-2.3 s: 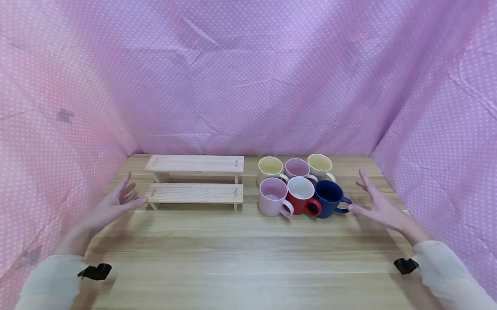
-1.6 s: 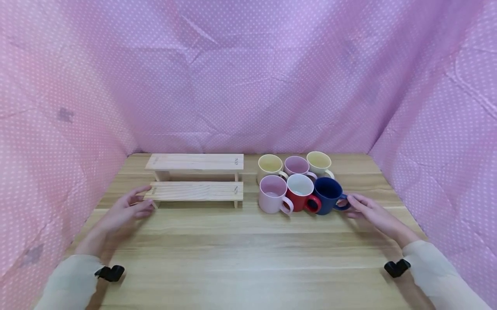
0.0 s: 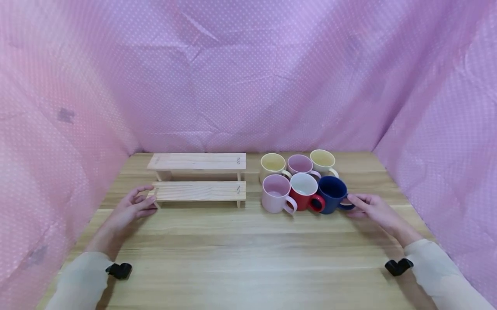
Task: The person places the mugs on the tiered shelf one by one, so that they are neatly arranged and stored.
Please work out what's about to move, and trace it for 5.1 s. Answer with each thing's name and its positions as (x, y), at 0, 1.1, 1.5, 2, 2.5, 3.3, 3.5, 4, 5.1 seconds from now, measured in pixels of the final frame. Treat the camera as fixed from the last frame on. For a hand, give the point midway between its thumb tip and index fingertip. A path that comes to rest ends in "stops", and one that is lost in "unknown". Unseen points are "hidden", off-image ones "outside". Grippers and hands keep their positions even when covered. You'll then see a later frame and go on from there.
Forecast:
dark blue mug: (331, 194) (332, 193) (338, 187) (342, 172) (326, 169) (243, 153) (223, 153) (182, 150) (163, 149)
right hand: (347, 200) (348, 198) (355, 194) (362, 178) (344, 171) (258, 150) (235, 148) (193, 146) (169, 148)

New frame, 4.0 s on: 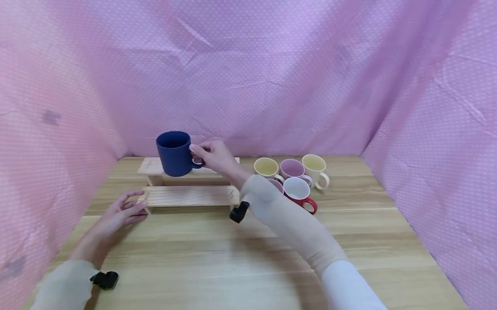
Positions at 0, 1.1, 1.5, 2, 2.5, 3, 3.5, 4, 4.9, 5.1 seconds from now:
dark blue mug: (175, 153) (155, 153) stops
right hand: (186, 150) (161, 151) (158, 149) (157, 150) (159, 150) (174, 154) (227, 167) (291, 180) (311, 205) (308, 205)

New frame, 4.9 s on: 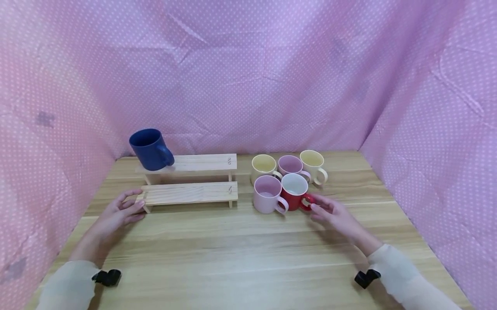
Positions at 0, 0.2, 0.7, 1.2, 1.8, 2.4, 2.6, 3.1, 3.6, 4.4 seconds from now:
red mug with white inside: (294, 191) (294, 191) (294, 192) (292, 191) (292, 190) (291, 190) (291, 191) (297, 182) (299, 169) (268, 152)
right hand: (310, 202) (308, 202) (304, 200) (305, 201) (304, 200) (304, 200) (306, 201) (315, 193) (320, 180) (289, 161)

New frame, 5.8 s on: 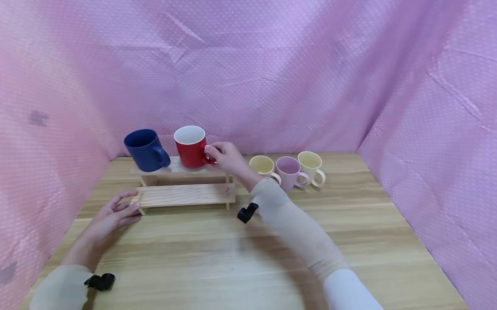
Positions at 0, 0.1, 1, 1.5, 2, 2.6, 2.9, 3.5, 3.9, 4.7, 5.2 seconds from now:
right hand: (201, 149) (200, 150) (196, 150) (196, 150) (196, 150) (203, 151) (217, 151) (271, 173) (288, 193) (282, 207) (277, 207)

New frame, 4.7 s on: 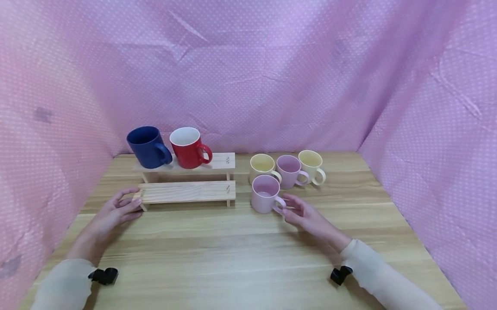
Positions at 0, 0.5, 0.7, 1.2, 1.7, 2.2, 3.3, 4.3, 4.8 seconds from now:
light pink mug: (265, 194) (265, 194) (265, 193) (264, 193) (264, 193) (264, 193) (262, 194) (251, 155) (234, 141)
right hand: (282, 205) (277, 205) (276, 206) (275, 208) (273, 207) (273, 207) (273, 203) (265, 164) (245, 150)

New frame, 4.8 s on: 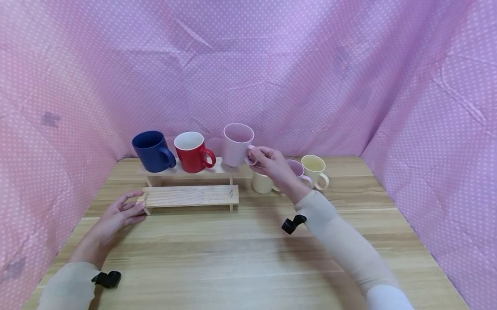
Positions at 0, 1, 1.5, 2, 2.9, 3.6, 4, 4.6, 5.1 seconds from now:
light pink mug: (237, 145) (223, 151) stops
right hand: (248, 153) (233, 155) (234, 151) (236, 152) (240, 151) (315, 155) (327, 171) (324, 174) (322, 176)

